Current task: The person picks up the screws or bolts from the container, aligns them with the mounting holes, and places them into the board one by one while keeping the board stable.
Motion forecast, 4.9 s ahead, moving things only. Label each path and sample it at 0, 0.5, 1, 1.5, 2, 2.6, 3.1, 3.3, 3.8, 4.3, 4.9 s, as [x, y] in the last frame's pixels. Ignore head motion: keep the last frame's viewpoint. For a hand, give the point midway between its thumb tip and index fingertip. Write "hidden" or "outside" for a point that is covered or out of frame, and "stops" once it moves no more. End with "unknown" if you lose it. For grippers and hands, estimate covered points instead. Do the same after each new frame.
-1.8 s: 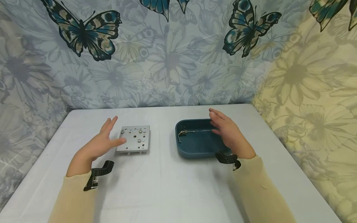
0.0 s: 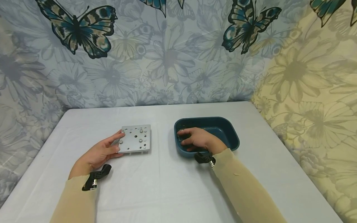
small silver screw: hidden hidden hidden hidden hidden hidden hidden [192, 127] [189, 128] [171, 126] [136, 147]
left hand: [127, 142] [130, 143] [130, 143] [131, 145] stops
right hand: [184, 140] [184, 141] [185, 141] [184, 143] [185, 143] [185, 142] [194, 127] [196, 123] [193, 122] [175, 121] [139, 142]

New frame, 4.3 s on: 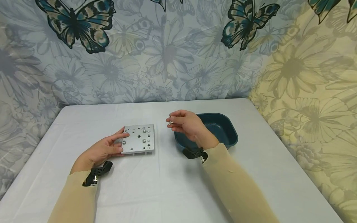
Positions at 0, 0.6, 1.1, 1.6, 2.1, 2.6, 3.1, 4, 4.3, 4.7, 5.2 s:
small silver screw: [170, 123] [136, 144] [132, 146] stops
right hand: [174, 117] [138, 138] [135, 142] [135, 143] [135, 145] [139, 133] [198, 105] [198, 126] [197, 130] stops

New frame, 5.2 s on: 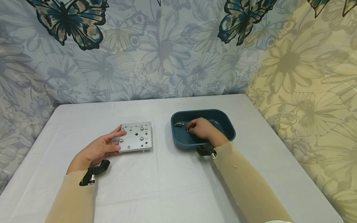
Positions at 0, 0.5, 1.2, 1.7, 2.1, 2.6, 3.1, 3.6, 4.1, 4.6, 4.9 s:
small silver screw: [188, 130] [188, 132] hidden hidden [195, 119] [195, 122] [185, 120] [162, 125] [145, 141] [143, 143] [142, 144]
right hand: [193, 129] [191, 130] [193, 130] [194, 121] [198, 115] [200, 117] [191, 113] [165, 118] [147, 135] [144, 139] [143, 141]

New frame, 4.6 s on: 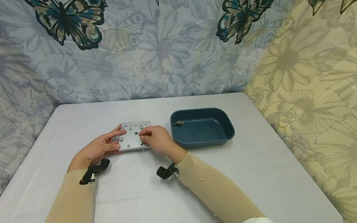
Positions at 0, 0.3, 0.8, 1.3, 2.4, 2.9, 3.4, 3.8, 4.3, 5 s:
right hand: [144, 138] [143, 140] [142, 141] [143, 141] [185, 125] [185, 126] [184, 128] [184, 130] stops

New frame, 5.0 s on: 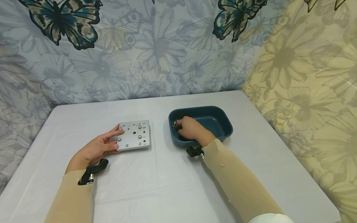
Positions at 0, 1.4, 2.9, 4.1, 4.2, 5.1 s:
dark bolt: [176, 125] [170, 116] [144, 139] stops
right hand: [182, 131] [175, 114] [147, 135] [148, 133] [154, 124] [183, 115]

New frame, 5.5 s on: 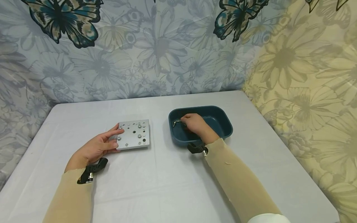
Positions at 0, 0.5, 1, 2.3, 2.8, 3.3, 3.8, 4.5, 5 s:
short silver bolt: [178, 121] [178, 121] hidden hidden [177, 121] [179, 120] [161, 117] [144, 129] [144, 130]
right hand: [185, 119] [185, 126] [180, 128] [180, 131] [182, 122] [183, 117] [164, 115] [148, 124] [147, 125]

